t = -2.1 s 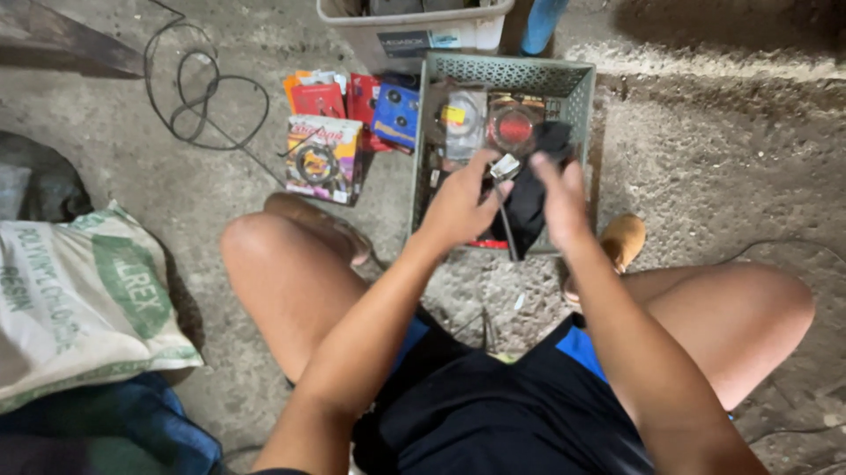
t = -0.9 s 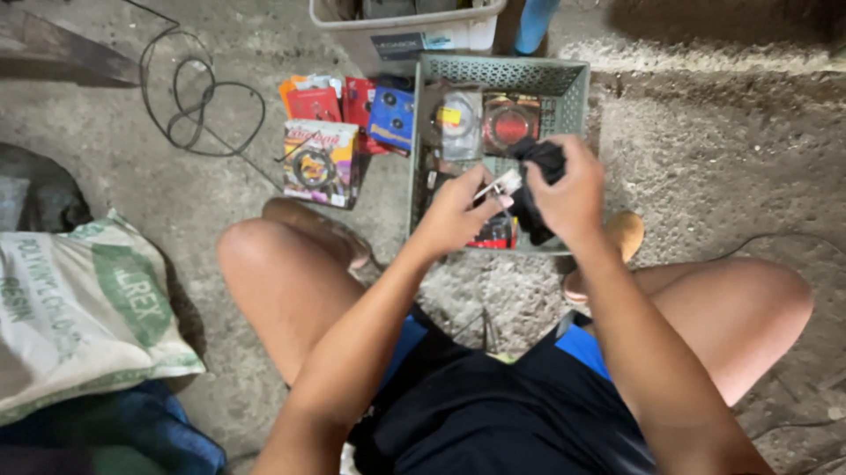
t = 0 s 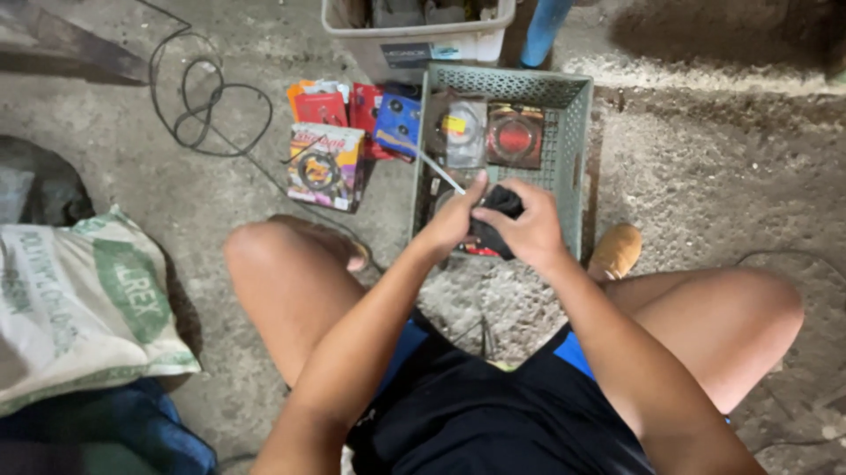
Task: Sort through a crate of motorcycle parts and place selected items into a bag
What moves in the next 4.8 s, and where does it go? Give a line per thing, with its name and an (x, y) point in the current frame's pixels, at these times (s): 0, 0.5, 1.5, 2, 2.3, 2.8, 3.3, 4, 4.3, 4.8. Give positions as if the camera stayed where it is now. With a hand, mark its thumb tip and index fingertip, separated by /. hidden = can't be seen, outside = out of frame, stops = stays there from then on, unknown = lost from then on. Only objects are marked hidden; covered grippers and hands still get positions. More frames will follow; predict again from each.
black cloth rag: (496, 219) (503, 217) (501, 89) (481, 62) (471, 62) (479, 96) outside (452, 41) (471, 101) (524, 222)
metal display hook rod: (442, 174) (471, 174) (476, 37) (458, 31) (454, 8) outside outside outside outside hidden
left hand: (483, 178)/(490, 203) (482, 175)/(487, 188) (447, 97)/(449, 109) (429, 49)/(458, 58) (455, 42)/(468, 45) (454, 16)/(457, 28) (460, 1)/outside (439, 0)/outside (435, 2)/outside (470, 203)/(461, 196)
right hand: (473, 216)/(488, 200) (483, 197)/(493, 192) (494, 95)/(492, 77) (471, 74)/(469, 53) (459, 51)/(463, 43) (502, 52)/(495, 63) outside (458, 1)/outside (480, 67)/(487, 44) (529, 189)/(537, 197)

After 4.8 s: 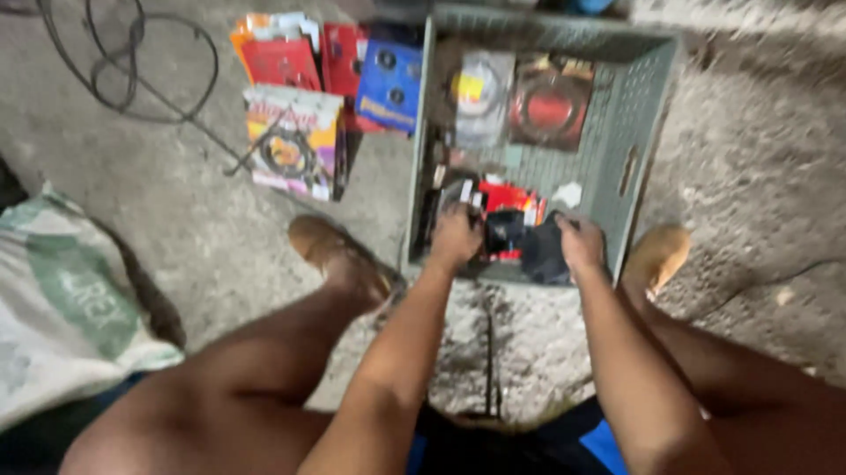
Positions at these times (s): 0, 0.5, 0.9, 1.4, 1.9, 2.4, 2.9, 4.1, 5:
black cloth rag: (545, 251) (526, 270) (517, 266) (523, 266) (537, 367) (565, 373) (574, 368) (563, 418) (578, 406)
black and red blister pack: (504, 231) (512, 233) (510, 225) (521, 234) outside (548, 460) outside outside outside
left hand: (481, 226)/(470, 211) (489, 234)/(474, 223) (490, 230)/(487, 239) (509, 221)/(508, 214) (500, 313)/(528, 285) (528, 313)/(539, 257) (492, 352)/(531, 320) (583, 382)/(590, 306) (553, 323)/(539, 285)
right hand: (555, 214)/(564, 217) (526, 249)/(541, 238) (524, 250)/(532, 239) (537, 229)/(540, 218) (529, 313)/(540, 287) (568, 321)/(605, 301) (601, 313)/(619, 302) (582, 349)/(582, 350) (596, 336)/(591, 334)

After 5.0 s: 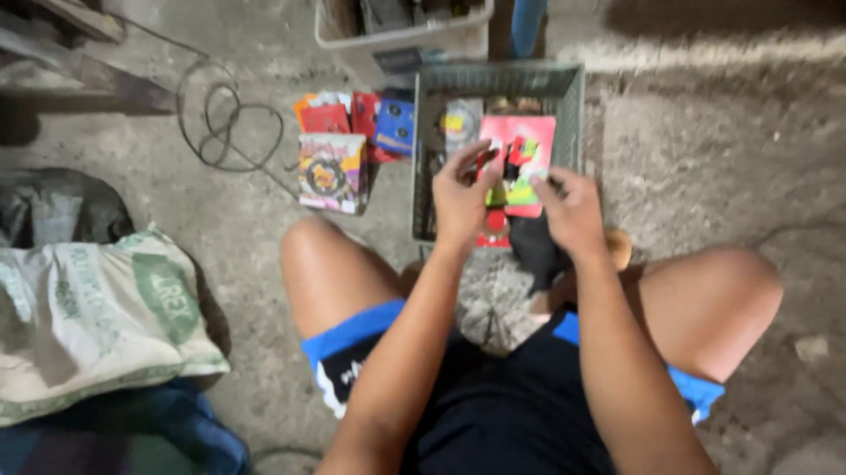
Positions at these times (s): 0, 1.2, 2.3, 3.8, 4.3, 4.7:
black cloth rag: (537, 248) (519, 246) (534, 128) (514, 146) (522, 143) (516, 149)
black and red blister pack: (516, 165) (503, 133) (492, 105) (486, 109) (495, 104) (502, 104)
left hand: (502, 170)/(488, 143) (528, 168)/(498, 103) (477, 97)/(499, 57) (472, 94)/(498, 55) (486, 103)/(516, 68) (491, 98)/(513, 65)
right hand: (536, 182)/(535, 188) (512, 189)/(517, 191) (509, 111)/(529, 107) (493, 126)/(510, 131) (516, 128)/(530, 138) (503, 130)/(518, 132)

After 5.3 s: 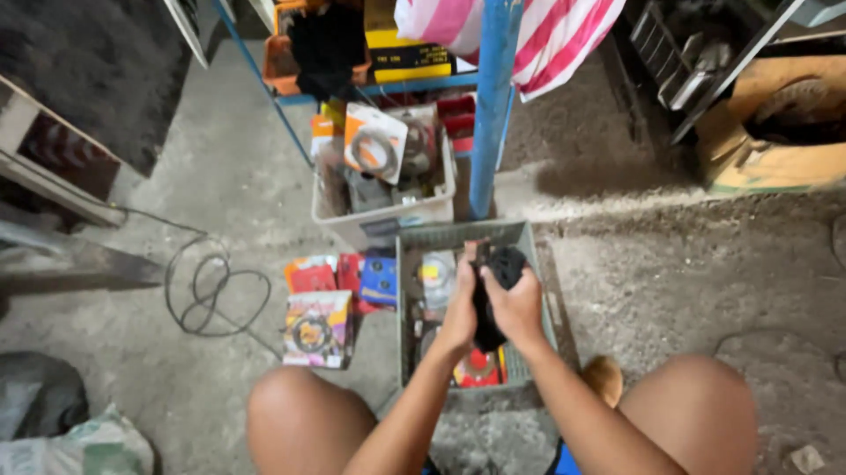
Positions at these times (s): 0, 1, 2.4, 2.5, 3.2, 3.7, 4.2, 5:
black cloth rag: (496, 284) (482, 295) (496, 293) (480, 297) (475, 300) (461, 291) (468, 296) (488, 318)
black and red blister pack: (473, 267) (462, 268) (479, 273) (468, 265) (459, 261) (443, 269) (451, 269) (469, 282)
left hand: (471, 265)/(478, 241) (453, 270)/(461, 255) (470, 282)/(493, 271) (454, 271)/(480, 265) (451, 262)/(462, 240) (434, 266)/(460, 253) (437, 269)/(466, 269) (470, 288)/(476, 265)
right hand: (485, 271)/(498, 270) (476, 287)/(486, 277) (493, 284)/(503, 273) (479, 298)/(483, 288) (475, 297)/(475, 285) (459, 287)/(463, 275) (464, 291)/(467, 277) (486, 287)/(487, 278)

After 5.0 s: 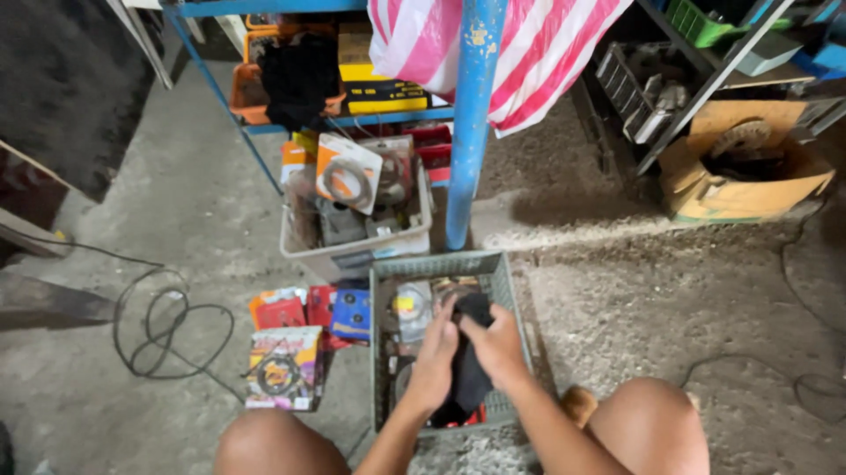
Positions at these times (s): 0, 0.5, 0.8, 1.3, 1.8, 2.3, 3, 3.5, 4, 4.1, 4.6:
black cloth rag: (469, 356) (469, 363) (467, 363) (469, 355) (475, 344) (476, 332) (463, 354) (523, 324) (479, 334) (490, 347) (472, 343)
black and red blister pack: (449, 321) (450, 321) (450, 321) (452, 316) (451, 326) (434, 325) (427, 326) (446, 329) (456, 355) (460, 366) (451, 360)
left hand: (451, 328)/(456, 302) (455, 332)/(455, 303) (457, 333)/(453, 296) (457, 329)/(453, 294) (445, 321)/(452, 287) (400, 294)/(449, 286) (392, 295)/(442, 282) (432, 310)/(456, 293) (464, 366)/(473, 351) (468, 377)/(482, 344) (456, 376)/(469, 348)
right hand: (466, 325)/(467, 314) (462, 323)/(466, 322) (460, 324)/(466, 321) (466, 328)/(465, 312) (461, 303)/(478, 301) (474, 308)/(480, 282) (454, 322)/(454, 310) (561, 277)/(561, 266) (475, 308)/(482, 300) (491, 301)/(495, 294) (470, 314)/(477, 288)

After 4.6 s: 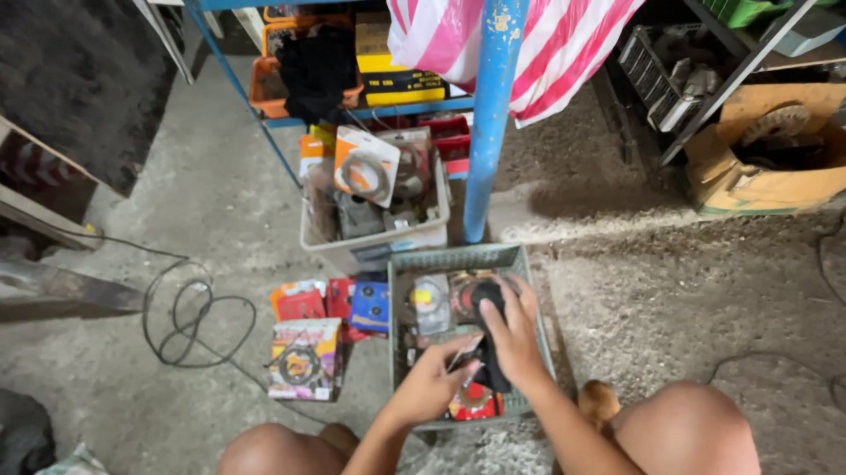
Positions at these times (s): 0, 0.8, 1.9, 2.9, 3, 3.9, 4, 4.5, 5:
black cloth rag: (489, 336) (482, 347) (514, 343) (501, 332) (501, 324) (499, 334) (489, 333) (477, 323) (485, 328)
black and red blister pack: (467, 354) (447, 339) (460, 324) (467, 333) (466, 333) (461, 317) (457, 315) (439, 312) (446, 321)
left hand: (472, 370)/(485, 342) (447, 317)/(443, 330) (443, 296)/(450, 304) (481, 333)/(492, 331) (478, 333)/(485, 325) (437, 316)/(449, 305) (431, 307)/(442, 302) (413, 296)/(420, 288) (445, 316)/(439, 305)
right hand: (487, 307)/(495, 280) (475, 304)/(479, 292) (497, 304)/(501, 288) (477, 322)/(479, 314) (485, 312)/(481, 306) (529, 263)/(519, 276) (518, 267)/(499, 267) (495, 285)/(501, 278) (472, 300)/(484, 306)

